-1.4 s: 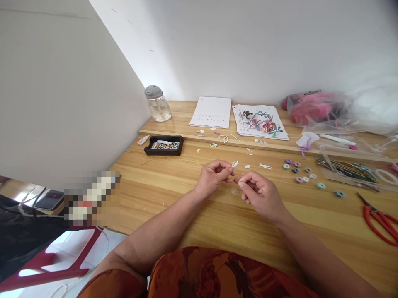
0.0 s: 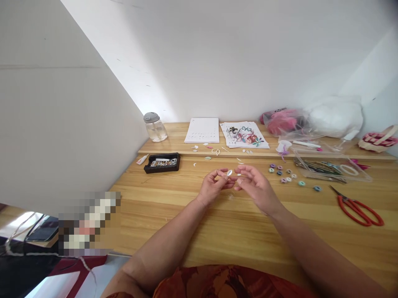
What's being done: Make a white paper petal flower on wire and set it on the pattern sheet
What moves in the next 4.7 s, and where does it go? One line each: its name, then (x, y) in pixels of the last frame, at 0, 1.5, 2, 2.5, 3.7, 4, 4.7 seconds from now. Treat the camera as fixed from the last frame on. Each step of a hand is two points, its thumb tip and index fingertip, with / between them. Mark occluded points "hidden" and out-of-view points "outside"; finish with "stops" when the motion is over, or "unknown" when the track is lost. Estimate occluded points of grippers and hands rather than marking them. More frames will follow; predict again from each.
white paper petal on thin wire: (229, 173) (240, 183) (239, 185) (233, 186) (234, 185) (237, 179) (236, 177)
left hand: (230, 176)/(226, 179) (236, 185)/(235, 187) (234, 187)/(235, 190) (230, 185)/(230, 187) (231, 186)/(231, 189) (232, 182)/(230, 184) (231, 181)/(229, 183)
right hand: (238, 178)/(239, 169) (239, 180)/(241, 181) (238, 178)/(240, 183) (236, 187)/(237, 192) (237, 185)/(236, 190) (235, 182)/(238, 183) (233, 191)/(238, 192)

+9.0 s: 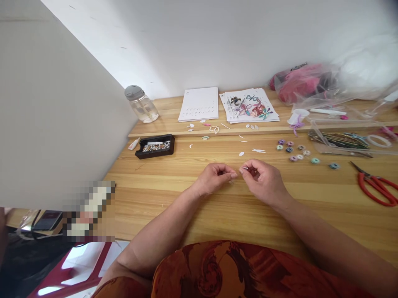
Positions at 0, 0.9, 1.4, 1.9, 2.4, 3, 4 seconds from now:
white paper petal on thin wire: (243, 169) (249, 163) (240, 164) (238, 169) (236, 169) (238, 171) (239, 171)
left hand: (240, 175)/(235, 178) (239, 178)/(240, 178) (235, 172)/(235, 161) (236, 178)/(238, 163) (239, 172)/(238, 162) (240, 172)/(237, 167) (241, 173)/(240, 166)
right hand: (242, 170)/(243, 172) (245, 163)/(247, 167) (240, 166)/(241, 168) (238, 169)/(241, 173) (236, 170)/(240, 175) (239, 171)/(241, 176) (241, 170)/(241, 174)

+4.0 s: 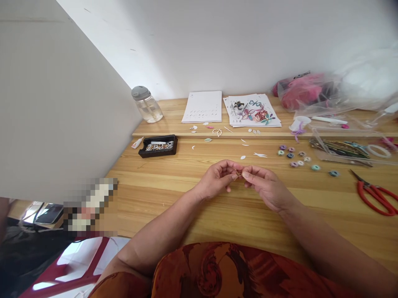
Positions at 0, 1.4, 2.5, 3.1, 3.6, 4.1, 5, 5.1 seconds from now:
left hand: (243, 176)/(242, 169) (240, 175)/(240, 170) (162, 187)/(164, 183) (255, 147)/(244, 141) (337, 122)/(333, 117) (338, 104)/(325, 109) (232, 160)/(236, 156) (231, 161)/(236, 157)

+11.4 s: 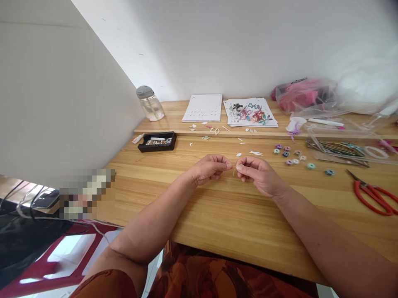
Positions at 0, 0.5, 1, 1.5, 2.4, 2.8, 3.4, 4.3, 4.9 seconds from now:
left hand: (235, 167)/(229, 168) (234, 165)/(229, 168) (232, 159)/(227, 162) (233, 158)/(225, 161) (237, 166)/(232, 166) (240, 168)/(234, 167) (235, 165)/(233, 165) (230, 163)/(231, 165) (234, 167)/(229, 168)
right hand: (236, 167)/(239, 170) (236, 164)/(241, 168) (240, 161)/(244, 164) (238, 166)/(240, 167) (241, 166)/(240, 166) (237, 161)/(238, 165) (240, 162)/(242, 165) (234, 171)/(237, 173) (242, 160)/(242, 162)

